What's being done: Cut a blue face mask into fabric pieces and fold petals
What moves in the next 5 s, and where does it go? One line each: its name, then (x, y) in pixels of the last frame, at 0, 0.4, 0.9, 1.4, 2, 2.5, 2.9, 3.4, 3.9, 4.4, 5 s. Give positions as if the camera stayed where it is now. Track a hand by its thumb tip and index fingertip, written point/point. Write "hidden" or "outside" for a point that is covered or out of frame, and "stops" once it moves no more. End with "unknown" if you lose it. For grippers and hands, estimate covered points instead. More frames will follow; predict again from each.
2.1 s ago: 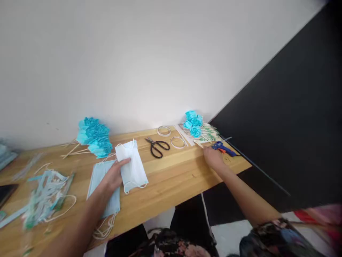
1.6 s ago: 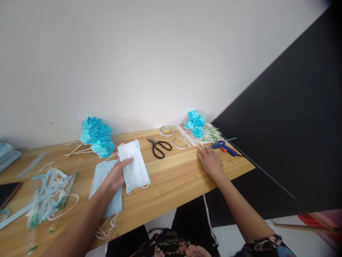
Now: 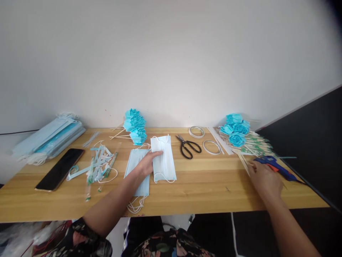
light blue face mask: (164, 158) (163, 158) (166, 165) (167, 166) (179, 147) (179, 145) (175, 148) (177, 150) (173, 165) (166, 154) (168, 152)
long flat wooden strip: (247, 169) (239, 158) (253, 176) stops
left hand: (163, 152)/(164, 150) (163, 151)/(164, 148) (168, 155)/(167, 149) (170, 156)/(167, 150) (174, 162)/(171, 163) (165, 150)/(167, 157) (168, 153)/(168, 152) (170, 154)/(168, 157) (172, 161)/(175, 157) (167, 150)/(164, 149) (155, 143)/(157, 150)
right hand: (250, 164)/(249, 163) (236, 159)/(234, 154) (170, 147)/(171, 147) (178, 146)/(176, 153) (194, 135)/(195, 138) (201, 132)/(197, 135) (196, 133)/(191, 138) (193, 135)/(194, 144) (180, 144)/(184, 153) (183, 141)/(176, 151) (184, 140)/(185, 149)

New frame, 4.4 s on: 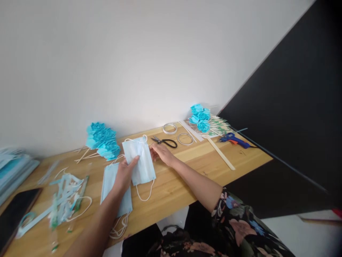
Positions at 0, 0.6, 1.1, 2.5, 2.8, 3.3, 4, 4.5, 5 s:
light blue face mask: (140, 161) (142, 158) (144, 161) (145, 150) (143, 146) (145, 157) (140, 158) (140, 152) (133, 150)
left hand: (139, 156)/(140, 155) (126, 153)/(131, 160) (135, 153)/(136, 161) (145, 160)/(142, 162) (138, 155)/(136, 159) (134, 162)/(140, 153) (129, 149)/(133, 156) (125, 147)/(124, 157) (114, 147)/(125, 149)
right hand: (153, 143)/(149, 155) (154, 141)/(158, 150) (150, 151)/(150, 145) (147, 128)/(150, 134) (150, 123)/(152, 127) (145, 133)/(148, 138) (144, 145)/(153, 151) (150, 140)/(154, 148) (146, 144)/(155, 152)

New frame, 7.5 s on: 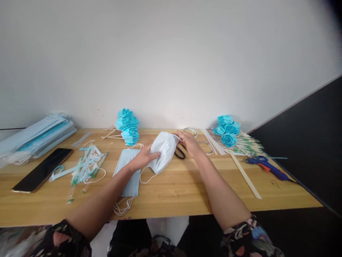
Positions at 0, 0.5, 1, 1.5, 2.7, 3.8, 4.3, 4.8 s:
light blue face mask: (163, 151) (170, 140) (169, 134) (167, 141) (151, 151) (154, 169) (155, 168) (154, 161)
black scissors: hidden hidden hidden hidden (177, 147) (173, 138) (174, 138) (176, 137)
left hand: (162, 154)/(163, 148) (165, 155)/(157, 160) (157, 143)/(152, 149) (140, 130)/(158, 132) (151, 138)/(151, 138) (162, 155)/(164, 153) (161, 154)/(164, 151) (158, 147)/(159, 146)
right hand: (176, 132)/(173, 139) (188, 125)/(186, 130) (191, 124)/(188, 129) (187, 126)/(186, 133) (179, 149)/(179, 143) (168, 144)/(167, 133) (169, 143)/(168, 134) (173, 133)/(170, 132)

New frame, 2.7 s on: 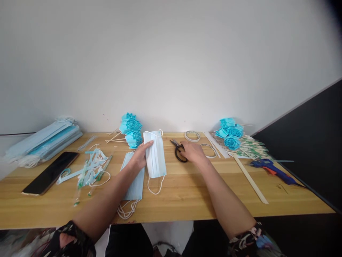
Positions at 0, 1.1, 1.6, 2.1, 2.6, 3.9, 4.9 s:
light blue face mask: (155, 154) (158, 173) (159, 171) (158, 164) (157, 164) (157, 149) (157, 153)
black scissors: (180, 150) (176, 141) (177, 141) (179, 140) (175, 142) (185, 148) (184, 153)
left hand: (154, 142)/(155, 142) (166, 158)/(167, 157) (164, 157)/(167, 154) (162, 150)/(162, 149) (161, 147)/(162, 150) (165, 139)/(162, 142) (166, 144)/(165, 145)
right hand: (182, 153)/(181, 146) (171, 147)/(170, 136) (172, 146)/(171, 137) (176, 136)/(173, 136) (169, 147)/(168, 139) (182, 147)/(174, 147) (179, 154)/(172, 149)

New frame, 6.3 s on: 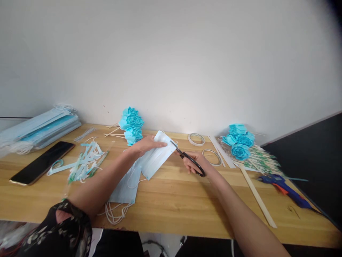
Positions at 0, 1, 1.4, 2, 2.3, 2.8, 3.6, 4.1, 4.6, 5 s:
light blue face mask: (157, 155) (156, 156) (156, 156) (156, 156) (157, 156) (157, 157) (158, 159) (158, 159) (158, 161) (158, 162)

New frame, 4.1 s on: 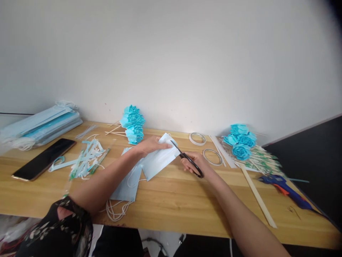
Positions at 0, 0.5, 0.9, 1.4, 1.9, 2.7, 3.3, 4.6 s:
light blue face mask: (159, 157) (159, 160) (159, 161) (159, 161) (160, 159) (160, 161) (160, 161) (172, 136)
black scissors: (185, 157) (185, 158) (186, 158) (185, 158) (186, 157) (186, 158) (186, 158) (200, 149)
left hand: (172, 146)/(171, 148) (172, 145)/(171, 147) (172, 147)/(171, 149) (171, 147)/(170, 150) (170, 145)/(171, 148) (173, 145)/(172, 149) (173, 146)/(172, 150) (164, 132)/(162, 122)
right hand: (179, 159)/(177, 160) (180, 161)/(175, 160) (179, 161)/(174, 159) (178, 162)/(175, 160) (180, 160)/(178, 161) (179, 159)/(175, 158) (179, 160)/(175, 158) (197, 143)/(194, 150)

